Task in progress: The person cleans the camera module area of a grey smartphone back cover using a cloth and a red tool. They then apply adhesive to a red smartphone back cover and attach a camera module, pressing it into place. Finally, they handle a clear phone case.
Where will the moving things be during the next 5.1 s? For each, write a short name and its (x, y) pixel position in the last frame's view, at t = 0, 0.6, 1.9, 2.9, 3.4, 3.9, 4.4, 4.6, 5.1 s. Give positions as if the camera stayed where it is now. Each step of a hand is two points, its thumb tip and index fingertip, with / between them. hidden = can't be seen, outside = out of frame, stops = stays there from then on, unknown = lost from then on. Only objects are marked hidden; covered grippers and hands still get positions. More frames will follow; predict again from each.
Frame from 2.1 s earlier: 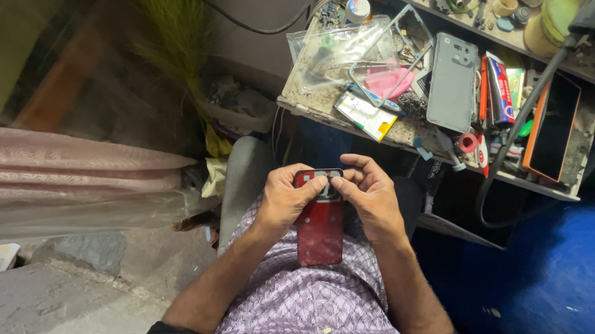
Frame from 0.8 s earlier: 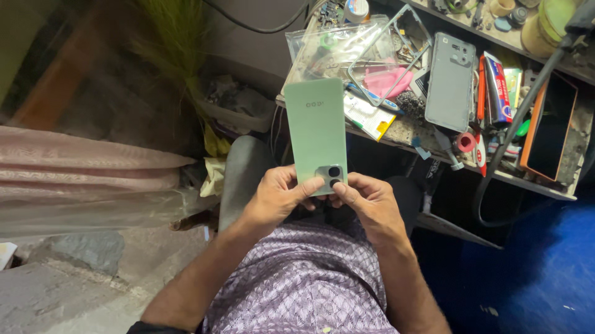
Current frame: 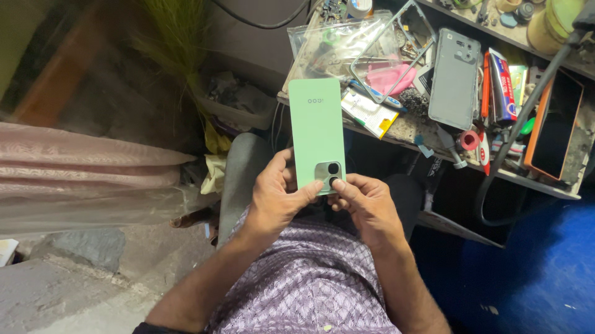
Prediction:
green and red phone back cover: (317, 136) (313, 141) (316, 137) (321, 148) (336, 223) (329, 205) stops
left hand: (318, 182)/(309, 152) (313, 180)/(294, 148) (313, 182)/(292, 146) (320, 189)/(326, 182) (311, 200)/(323, 185) (293, 169)/(316, 160) (320, 171)/(321, 168) (319, 173)/(321, 173) (320, 174)/(323, 173)
right hand: (339, 183)/(331, 184) (336, 185)/(328, 188) (333, 188)/(327, 189) (347, 173)/(333, 192) (343, 181)/(324, 178) (342, 181)/(333, 174) (336, 183)/(331, 179) stops

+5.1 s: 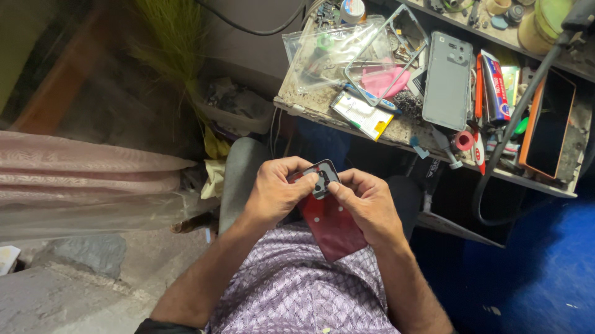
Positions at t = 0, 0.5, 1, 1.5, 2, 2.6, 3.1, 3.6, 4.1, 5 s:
green and red phone back cover: (329, 212) (328, 213) (327, 215) (330, 216) (338, 220) (337, 220) (334, 219) stops
left hand: (317, 177)/(320, 176) (318, 176)/(320, 178) (314, 178)/(317, 178) (314, 177)/(318, 178) (308, 173)/(323, 177) (303, 170)/(321, 177) (313, 177)/(323, 178) (299, 171)/(319, 178) (308, 177)/(318, 180) (309, 185)/(315, 187)
right hand: (333, 185)/(329, 183) (355, 166)/(340, 171) (395, 163)/(387, 165) (369, 199)/(355, 184) (358, 209)/(348, 201) (355, 209)/(346, 200) (354, 210)/(345, 202) (354, 211)/(345, 202) (353, 210)/(344, 202) (349, 214)/(341, 206)

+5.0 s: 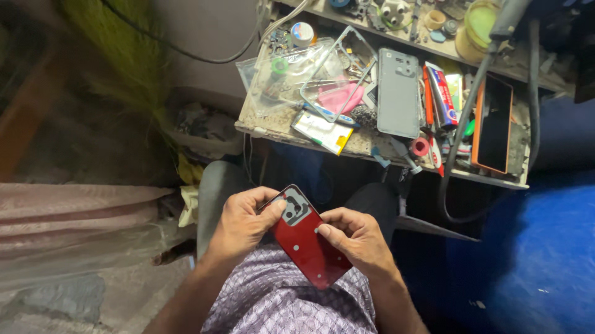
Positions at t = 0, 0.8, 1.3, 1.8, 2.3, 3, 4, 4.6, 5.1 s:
green and red phone back cover: (307, 237) (315, 231) (320, 238) (312, 241) (309, 241) (306, 242) stops
left hand: (282, 203)/(289, 204) (290, 202)/(295, 200) (315, 202)/(316, 202) (311, 202)/(315, 204) (309, 205)/(313, 205) (311, 208)/(311, 207) (303, 205)/(306, 206) (307, 204)/(310, 206) (309, 206)/(308, 204)
right hand: (324, 228)/(316, 221) (333, 224)/(327, 217) (334, 201)/(330, 201) (326, 205)/(325, 208) (322, 207)/(325, 212) (319, 210)/(318, 211) stops

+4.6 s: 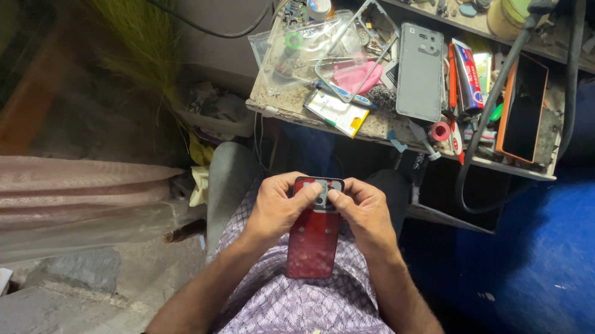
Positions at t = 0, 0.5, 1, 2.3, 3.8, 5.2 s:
green and red phone back cover: (314, 228) (313, 227) (314, 222) (320, 217) (337, 187) (334, 190)
left hand: (317, 187)/(320, 190) (319, 190)/(319, 188) (310, 179)/(316, 181) (309, 185)/(312, 173) (282, 187)/(298, 191) (279, 185)/(292, 197)
right hand: (333, 193)/(331, 193) (334, 193)/(330, 192) (358, 186)/(351, 189) (335, 209)/(329, 194) (332, 207)/(327, 205) (325, 219)/(320, 213)

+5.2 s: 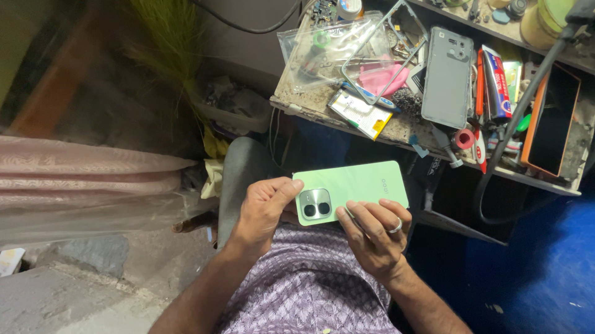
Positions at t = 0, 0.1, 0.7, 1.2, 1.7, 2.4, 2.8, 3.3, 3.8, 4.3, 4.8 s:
green and red phone back cover: (351, 192) (350, 192) (358, 192) (362, 195) (336, 199) (331, 198) (338, 96) (344, 53) (337, 57) (300, 63) (325, 81)
thin grey open phone frame: (385, 52) (385, 52) (385, 52) (385, 52) (385, 52) (385, 52) (385, 52) (385, 52) (385, 52) (378, 57) (409, 62)
left hand: (296, 183)/(308, 195) (295, 181)/(309, 194) (292, 177)/(313, 192) (292, 181)/(312, 197) (305, 188)/(322, 175) (325, 179)/(333, 175) (342, 64)/(336, 79) (364, 14)/(367, 17) (357, 19)/(361, 7) (297, 22)/(306, 8) (322, 44)/(328, 31)
right hand: (340, 220)/(336, 214) (340, 220)/(335, 215) (345, 217)/(341, 216) (344, 219)/(344, 220) (352, 214)/(353, 199) (364, 199)/(354, 185) (401, 208)/(392, 198) (398, 223)/(392, 214) (385, 220)/(379, 211) (356, 116)/(368, 94) (397, 135)/(410, 122)

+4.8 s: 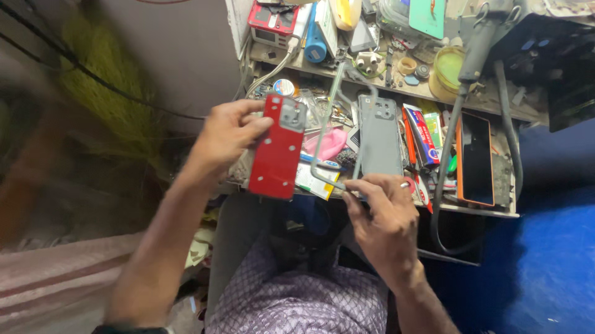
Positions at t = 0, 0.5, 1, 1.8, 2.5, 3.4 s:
green and red phone back cover: (278, 148) (297, 133) stops
thin grey open phone frame: (344, 128) (361, 153) (334, 176) (312, 279) (307, 286) (306, 286)
left hand: (267, 121)/(272, 108) (298, 119)/(282, 91) (329, 157)/(329, 151) (313, 242)/(317, 241) (309, 239)/(319, 248) (315, 242)/(319, 248)
right hand: (344, 195)/(351, 184) (353, 215)/(360, 204) (322, 240)/(329, 230) (351, 253)/(343, 235) (348, 255)/(338, 240) (345, 257)/(336, 241)

